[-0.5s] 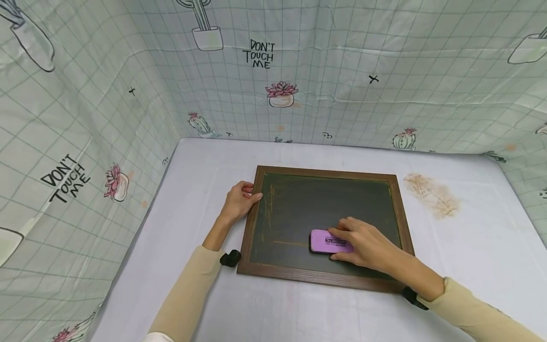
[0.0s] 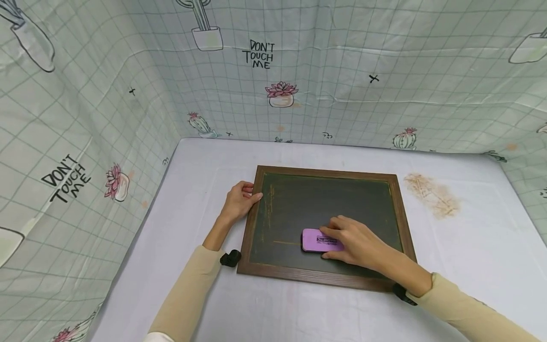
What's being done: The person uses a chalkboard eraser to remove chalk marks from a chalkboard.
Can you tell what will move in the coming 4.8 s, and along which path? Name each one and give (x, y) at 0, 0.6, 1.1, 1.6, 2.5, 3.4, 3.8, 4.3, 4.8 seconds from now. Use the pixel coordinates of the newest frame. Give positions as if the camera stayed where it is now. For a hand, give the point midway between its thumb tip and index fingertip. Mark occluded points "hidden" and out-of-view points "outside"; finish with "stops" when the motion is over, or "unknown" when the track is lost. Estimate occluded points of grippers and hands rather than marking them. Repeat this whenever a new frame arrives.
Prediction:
purple chalkboard eraser: (323, 241) (308, 240) (295, 240) (288, 240) (308, 243) (329, 244) (338, 244) (354, 245) (356, 243)
right hand: (322, 242) (307, 240) (294, 241) (288, 242) (307, 244) (327, 245) (337, 246) (350, 246) (353, 245)

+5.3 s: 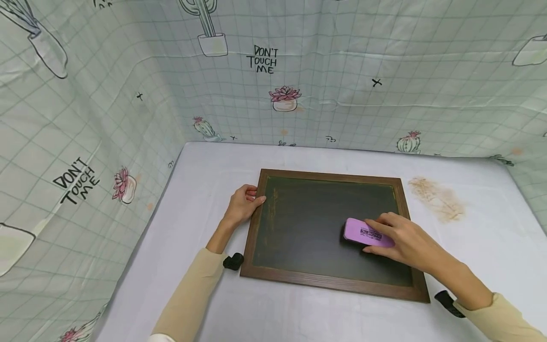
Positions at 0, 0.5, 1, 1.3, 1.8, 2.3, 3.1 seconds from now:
purple chalkboard eraser: (368, 235) (376, 222) (385, 213) (392, 207) (403, 199) (421, 189) (436, 191)
right hand: (365, 236) (374, 223) (384, 214) (391, 209) (401, 202) (416, 191) (435, 191)

